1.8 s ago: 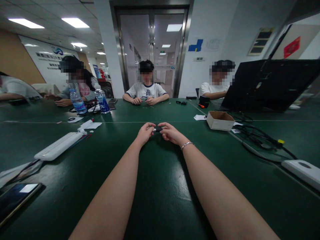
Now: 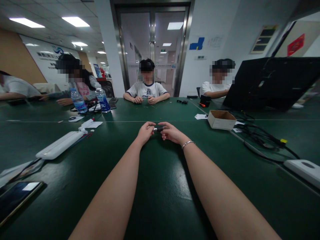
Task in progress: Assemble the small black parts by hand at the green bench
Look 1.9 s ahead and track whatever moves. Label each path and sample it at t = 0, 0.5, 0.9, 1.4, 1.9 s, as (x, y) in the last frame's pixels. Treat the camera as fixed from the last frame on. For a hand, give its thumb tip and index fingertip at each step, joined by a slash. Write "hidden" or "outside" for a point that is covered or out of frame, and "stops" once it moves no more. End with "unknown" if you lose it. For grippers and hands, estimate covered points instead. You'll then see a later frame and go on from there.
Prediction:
right hand: (159, 129)/(159, 125) (159, 126)/(160, 127) (159, 128)/(161, 128) (159, 130)/(159, 128) (154, 138)/(155, 135)

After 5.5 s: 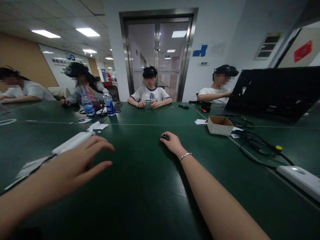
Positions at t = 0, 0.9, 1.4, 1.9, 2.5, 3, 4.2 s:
small black part with silver tip: (165, 137) (165, 135) (161, 134) (161, 133) (161, 134) (162, 135) (158, 134)
right hand: (161, 139)/(161, 137) (165, 140)/(161, 133) (161, 136)/(162, 128) (162, 132)/(164, 129) (162, 133)/(164, 130) (162, 134)/(164, 130) (160, 139)/(160, 132)

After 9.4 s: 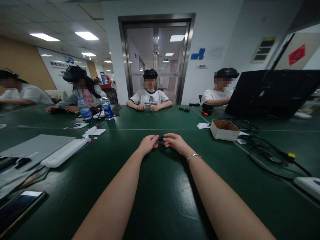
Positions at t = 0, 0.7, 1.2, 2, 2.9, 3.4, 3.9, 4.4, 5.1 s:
left hand: (159, 135)/(158, 142) (159, 136)/(159, 136) stops
right hand: (162, 140)/(163, 137) (162, 138)/(164, 137) (163, 138)/(163, 137) (163, 138)/(164, 136) (164, 138)/(164, 136) (164, 139)/(164, 136) (164, 139)/(164, 136) (164, 136)/(164, 136) (163, 136)/(166, 130)

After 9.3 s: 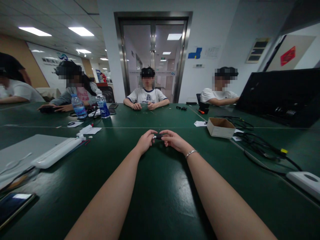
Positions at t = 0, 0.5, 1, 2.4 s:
left hand: (153, 135)/(157, 134) (154, 135)/(157, 135) (155, 134)/(157, 135) (159, 136)/(154, 140)
right hand: (161, 139)/(160, 134) (161, 139)/(160, 134) (161, 139)/(160, 134) (154, 143)/(153, 138)

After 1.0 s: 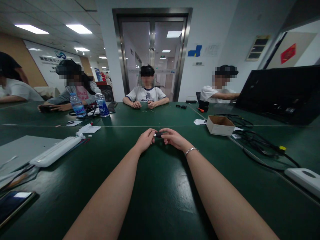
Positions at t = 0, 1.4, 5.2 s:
left hand: (154, 132)/(157, 133) (159, 134)/(153, 138) (160, 137)/(158, 139)
right hand: (161, 137)/(160, 132) (153, 141)/(153, 136) unknown

